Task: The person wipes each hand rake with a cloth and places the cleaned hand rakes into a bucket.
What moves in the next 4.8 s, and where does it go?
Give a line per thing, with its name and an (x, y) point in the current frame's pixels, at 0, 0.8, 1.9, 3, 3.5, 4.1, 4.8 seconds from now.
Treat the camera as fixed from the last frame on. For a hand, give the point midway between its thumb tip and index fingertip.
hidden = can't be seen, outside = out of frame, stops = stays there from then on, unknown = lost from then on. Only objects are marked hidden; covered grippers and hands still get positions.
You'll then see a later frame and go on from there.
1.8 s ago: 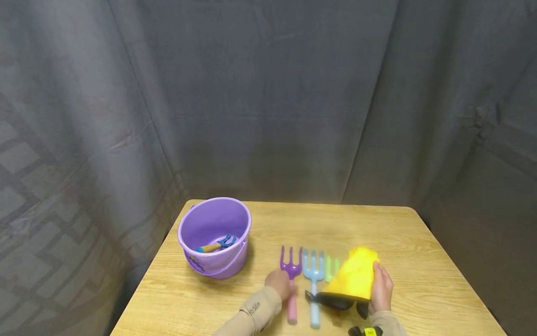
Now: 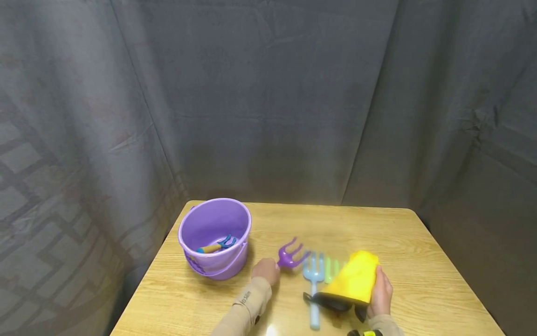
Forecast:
purple hand rake with pink handle: (284, 262) (296, 255) hidden (311, 269) (313, 268) (314, 268) (307, 268)
yellow and black cloth: (352, 282) (353, 258) (327, 247) (339, 242) (337, 243) (343, 245) (354, 252)
left hand: (279, 274) (289, 268) (302, 280) (310, 280) (310, 280) (308, 282) (300, 281)
right hand: (381, 268) (370, 256) (318, 261) (335, 251) (338, 248) (351, 246) (365, 248)

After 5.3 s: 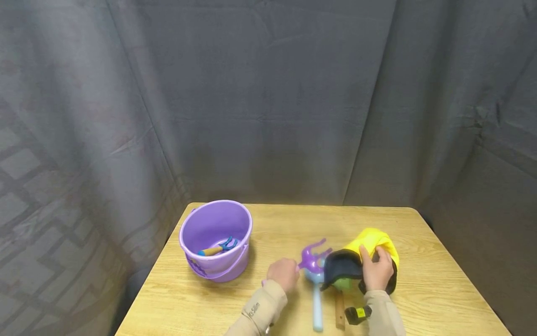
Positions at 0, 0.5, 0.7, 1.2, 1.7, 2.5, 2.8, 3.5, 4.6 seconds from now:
yellow and black cloth: (362, 254) (371, 252) (372, 250) (365, 239) (336, 238) (321, 242) (323, 240) (329, 243) (338, 243)
right hand: (374, 251) (384, 250) (385, 249) (367, 248) (334, 254) (313, 258) (316, 254) (326, 251) (343, 245)

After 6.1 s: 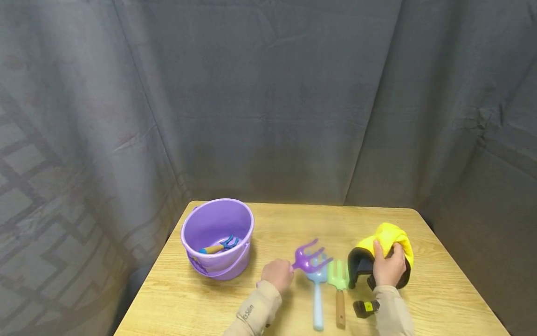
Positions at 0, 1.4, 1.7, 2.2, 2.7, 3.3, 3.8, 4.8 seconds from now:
purple hand rake with pink handle: (300, 263) hidden (304, 268) (310, 266) (309, 266) (303, 263) (304, 254) (310, 249)
yellow and black cloth: (378, 245) (314, 244) (319, 242) (331, 239) (346, 240) (364, 243) (355, 245) (324, 257)
left hand: (294, 277) (301, 275) (304, 277) (304, 280) (301, 280) (297, 277) (299, 269) (305, 265)
right hand: (389, 245) (310, 263) (317, 257) (331, 249) (348, 244) (368, 245) (364, 248) (335, 246)

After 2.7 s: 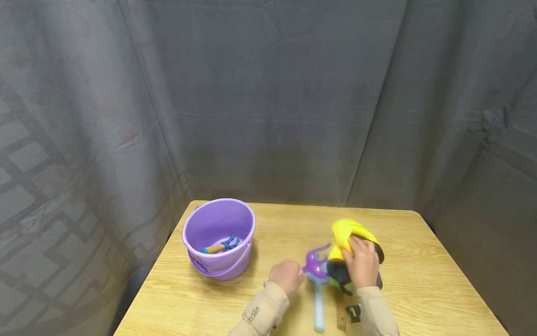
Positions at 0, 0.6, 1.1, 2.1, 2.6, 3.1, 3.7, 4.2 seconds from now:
purple hand rake with pink handle: (310, 267) (305, 264) (306, 255) (312, 250) (314, 250) (313, 253) (314, 257) (314, 259)
yellow and black cloth: (348, 242) (366, 245) (357, 246) (325, 258) (318, 262) (315, 265) (315, 267) (325, 257)
left hand: (303, 281) (299, 278) (300, 270) (307, 266) (308, 268) (305, 270) (306, 272) (308, 274)
right hand: (350, 245) (370, 247) (366, 250) (336, 247) (330, 248) (329, 250) (327, 253) (338, 250)

